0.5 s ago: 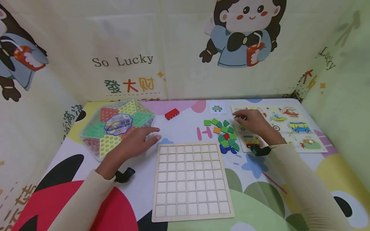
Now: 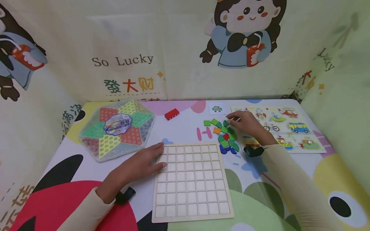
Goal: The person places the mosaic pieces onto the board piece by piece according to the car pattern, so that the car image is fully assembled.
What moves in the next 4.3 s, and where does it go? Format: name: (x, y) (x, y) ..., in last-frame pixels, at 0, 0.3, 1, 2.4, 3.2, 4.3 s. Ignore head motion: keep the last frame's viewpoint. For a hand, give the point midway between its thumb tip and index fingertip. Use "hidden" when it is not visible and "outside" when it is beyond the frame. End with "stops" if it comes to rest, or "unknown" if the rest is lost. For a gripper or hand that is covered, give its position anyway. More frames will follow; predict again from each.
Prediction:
dark green quarter-circle tile: (225, 123) (225, 123) (226, 122) (229, 118) (208, 130) (183, 158)
left hand: (164, 157) (165, 165) (163, 176) (164, 174) unknown
right hand: (229, 120) (227, 122) (225, 123) (230, 116) (208, 130) (182, 158)

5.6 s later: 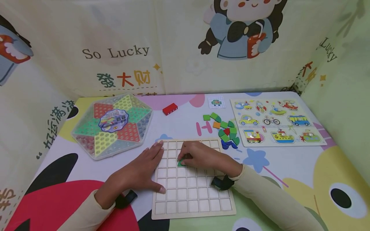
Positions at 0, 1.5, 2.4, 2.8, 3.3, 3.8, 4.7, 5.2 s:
light green square tile: (206, 117) (206, 117) (206, 117) (206, 118) (207, 119) (209, 117) (205, 129) (200, 138)
right hand: (179, 165) (207, 120) (207, 113) (206, 117) (205, 120) (207, 116) (205, 129) (199, 137)

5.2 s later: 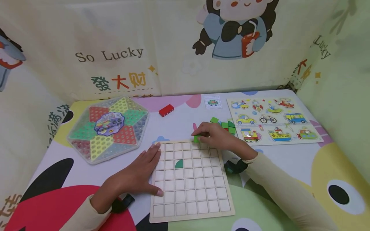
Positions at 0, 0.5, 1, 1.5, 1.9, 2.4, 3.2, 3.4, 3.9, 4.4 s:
light green square tile: (196, 139) (188, 152) (188, 162) stops
right hand: (195, 138) (186, 152) (186, 162) (186, 162) (185, 162) (186, 155) (206, 137) (210, 132) (221, 123) (223, 120)

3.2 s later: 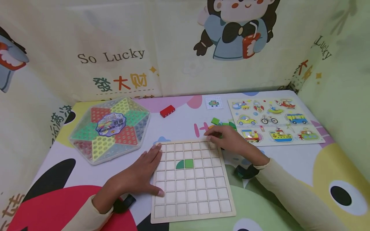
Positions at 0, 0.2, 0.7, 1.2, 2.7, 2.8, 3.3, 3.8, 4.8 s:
dark green quarter-circle tile: (220, 126) (220, 126) (220, 126) (220, 126) (219, 126) (219, 126) (219, 126) (220, 123) (214, 137)
right hand: (207, 138) (211, 133) (222, 123) (224, 120) (219, 126) (219, 126) (219, 125) (219, 121) (214, 136)

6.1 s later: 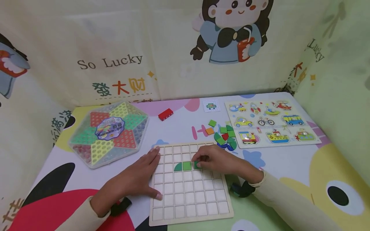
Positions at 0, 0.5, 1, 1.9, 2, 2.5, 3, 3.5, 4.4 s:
right hand: (195, 166) (192, 168) (191, 167) (190, 164) (191, 161) (202, 148) (211, 138) (196, 154) (199, 150)

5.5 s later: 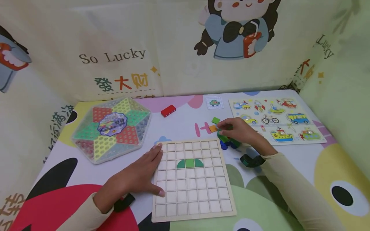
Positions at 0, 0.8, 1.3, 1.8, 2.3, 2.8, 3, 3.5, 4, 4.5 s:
dark green quarter-circle tile: (220, 134) (220, 136) (215, 135) (198, 141) (189, 151) (176, 163) (173, 169) (171, 174) stops
right hand: (219, 131) (219, 136) (217, 134) (198, 142) (189, 151) (176, 164) (172, 169) (169, 174) (168, 175) (174, 164)

